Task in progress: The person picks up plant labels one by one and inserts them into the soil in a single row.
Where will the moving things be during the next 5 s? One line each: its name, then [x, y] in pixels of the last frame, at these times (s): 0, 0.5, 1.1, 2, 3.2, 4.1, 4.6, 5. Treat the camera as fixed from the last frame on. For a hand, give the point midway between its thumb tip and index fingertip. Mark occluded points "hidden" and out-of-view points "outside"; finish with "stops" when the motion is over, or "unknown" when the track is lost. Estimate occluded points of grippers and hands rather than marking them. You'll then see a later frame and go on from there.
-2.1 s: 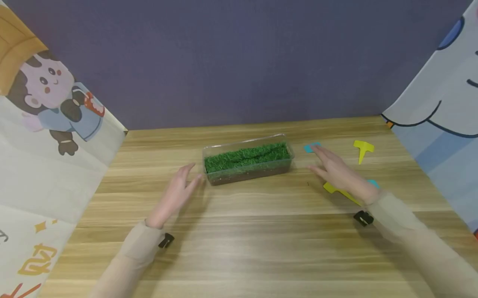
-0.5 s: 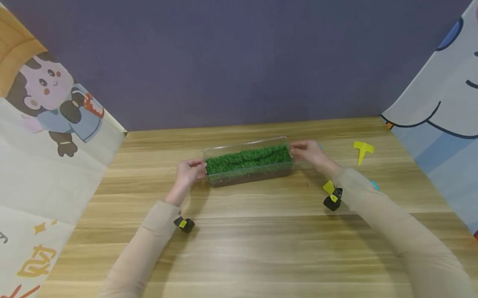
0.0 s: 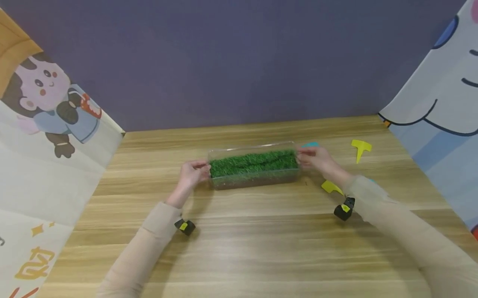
clear planter with green grass: [254, 166] [258, 171] [260, 176] stops
left hand: [210, 165] [213, 169] [214, 174] [212, 178] stops
right hand: [301, 153] [307, 158] [311, 165] unknown

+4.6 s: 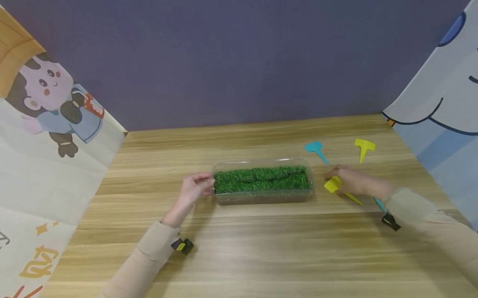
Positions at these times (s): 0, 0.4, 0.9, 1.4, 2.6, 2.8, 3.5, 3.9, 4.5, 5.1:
yellow T-shaped plant label: [339, 188] [339, 188] [340, 186] [341, 187] [339, 161] [338, 155] [310, 148] [289, 150] [263, 154] [239, 163]
right hand: [335, 187] [335, 187] [336, 187] [339, 183] [344, 152] [344, 147] [313, 143] [291, 146] [264, 149] [240, 157]

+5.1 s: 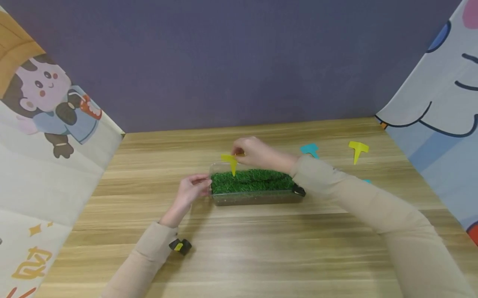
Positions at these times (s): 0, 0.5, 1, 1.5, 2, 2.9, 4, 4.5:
yellow T-shaped plant label: [233, 162] [225, 168] [222, 171] stops
right hand: [236, 158] [228, 164] [224, 168] [223, 173] [224, 174] [223, 175] [234, 169] [258, 166]

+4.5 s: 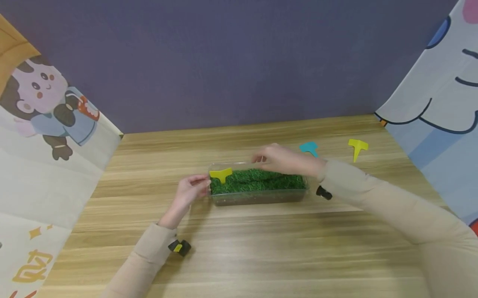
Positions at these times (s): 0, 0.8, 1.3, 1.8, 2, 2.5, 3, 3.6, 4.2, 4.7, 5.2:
right hand: [257, 166] [304, 155] [330, 157] [352, 164] [357, 169] [362, 182] [367, 186] [365, 187] [369, 189] [369, 185] unknown

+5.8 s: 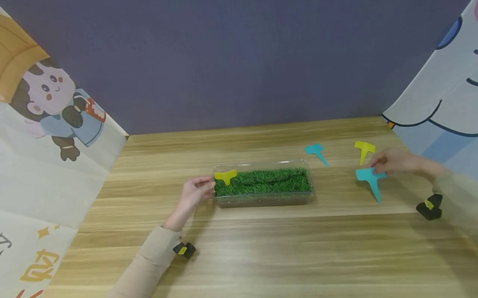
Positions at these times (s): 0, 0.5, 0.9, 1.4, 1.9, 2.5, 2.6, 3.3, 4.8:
blue T-shaped plant label: [371, 179] [359, 166] [349, 152] [334, 144] [315, 148] [289, 154] [284, 155] [263, 162] [249, 172]
right hand: [374, 171] [363, 157] [355, 144] [340, 137] [322, 142] [295, 148] [290, 149] [268, 157] [252, 169]

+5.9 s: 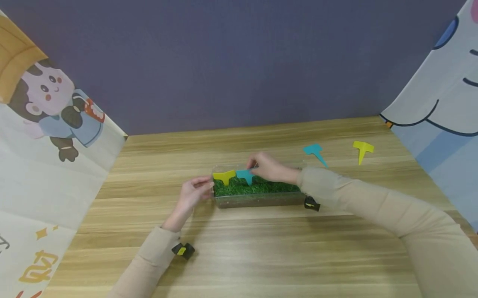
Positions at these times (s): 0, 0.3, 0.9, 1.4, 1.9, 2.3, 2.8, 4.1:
right hand: [251, 173] [251, 173] [255, 166] [278, 151] [296, 140] [303, 140] [311, 142] [314, 151]

